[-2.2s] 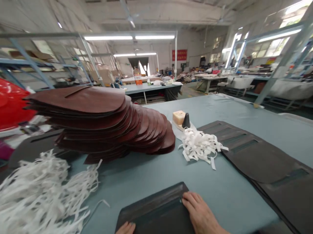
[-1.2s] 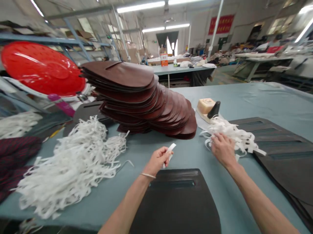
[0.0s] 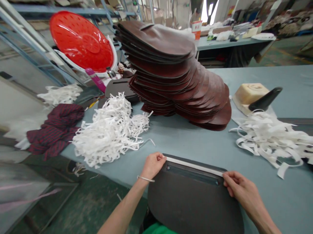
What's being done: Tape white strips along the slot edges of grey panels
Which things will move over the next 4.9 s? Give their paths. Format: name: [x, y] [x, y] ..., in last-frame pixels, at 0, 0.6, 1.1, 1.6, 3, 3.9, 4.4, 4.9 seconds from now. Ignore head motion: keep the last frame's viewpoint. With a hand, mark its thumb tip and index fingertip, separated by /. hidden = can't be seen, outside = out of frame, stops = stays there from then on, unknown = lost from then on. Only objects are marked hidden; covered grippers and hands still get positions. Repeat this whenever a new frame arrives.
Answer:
grey slotted panel: [195, 198] [195, 198] [195, 198] [195, 198] [185, 204] [184, 203] [165, 207] [133, 223]
wide white strip: [194, 166] [199, 165] [200, 165] [186, 165] [184, 173] [189, 173] [174, 168] [180, 175]
left hand: [165, 157]/[164, 161] [165, 157]/[163, 160] [166, 157]/[163, 157] [170, 168]/[175, 159] [165, 166]/[172, 157] [185, 173]/[188, 165] [164, 159]/[169, 152] [140, 148]/[144, 146]
right hand: [222, 172]/[224, 178] [225, 173]/[225, 178] [226, 173]/[226, 176] [198, 172]/[198, 171] [207, 172]/[201, 166] [199, 178]/[191, 168] [199, 168]/[196, 165] [144, 148]/[146, 139]

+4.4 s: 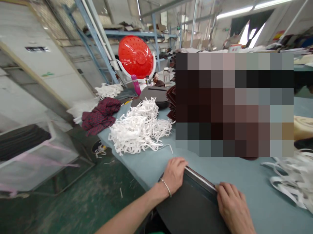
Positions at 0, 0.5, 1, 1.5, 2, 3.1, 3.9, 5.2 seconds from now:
grey slotted panel: [196, 207] [181, 201] stops
wide white strip: [201, 178] [210, 184] stops
narrow white strip: [164, 146] [165, 150] [170, 158] [164, 158] [166, 159] [163, 161] [173, 152] [189, 198]
left hand: [182, 168]/[188, 163] [161, 150]/[164, 149] [158, 149]/[159, 140] [158, 150]/[159, 148] [154, 144]/[156, 144] [157, 150]/[158, 151] [157, 145]/[158, 145] [179, 171]/[179, 177]
right hand: [218, 192]/[214, 188] [165, 151]/[168, 144] [180, 168]/[176, 166] [173, 158]/[171, 158] [173, 166]/[172, 171] [162, 148]/[163, 152] [174, 148]/[173, 150] [183, 173]/[184, 180]

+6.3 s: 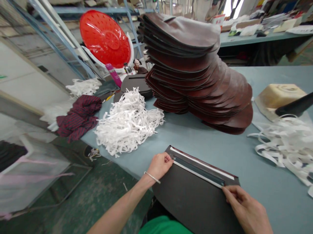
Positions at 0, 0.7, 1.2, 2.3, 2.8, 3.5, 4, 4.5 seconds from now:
grey slotted panel: [196, 194] [196, 194] [196, 194] [196, 194] [193, 189] [190, 180] [190, 181] [190, 187]
narrow white strip: [197, 174] [197, 173] [202, 174] [196, 172] [193, 172] [190, 162] [193, 169] [192, 169]
left hand: [172, 160]/[171, 163] [169, 160]/[171, 163] [173, 167]/[178, 163] [186, 181]/[191, 169] [166, 159]/[165, 149] [174, 158]/[175, 153] [175, 156]/[181, 149] [175, 157]/[181, 151]
right hand: [224, 189]/[224, 192] [224, 189]/[225, 192] [228, 189]/[227, 195] [209, 186]/[203, 177] [198, 175]/[195, 172] [195, 163]/[195, 163] [182, 156]/[176, 152] [211, 187]/[205, 180]

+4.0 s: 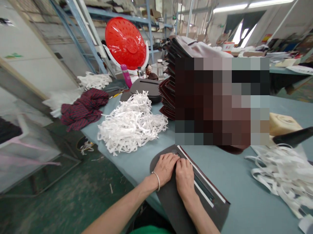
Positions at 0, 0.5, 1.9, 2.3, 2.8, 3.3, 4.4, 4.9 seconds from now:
grey slotted panel: [187, 194] [187, 200] [192, 200] [192, 190] [194, 179] [195, 181] stops
narrow white strip: [193, 182] [192, 181] [199, 188] [183, 191] stops
narrow white strip: hidden hidden hidden hidden hidden hidden [185, 158] [206, 171]
left hand: [174, 166]/[181, 159] [174, 166]/[181, 161] [191, 193]/[190, 174] [187, 186]/[189, 167] [179, 157]/[185, 154] [162, 134]/[164, 132] [163, 144]/[162, 133] [163, 143]/[166, 140]
right hand: [181, 166]/[176, 161] [206, 204]/[200, 195] [217, 223]/[208, 209] unknown

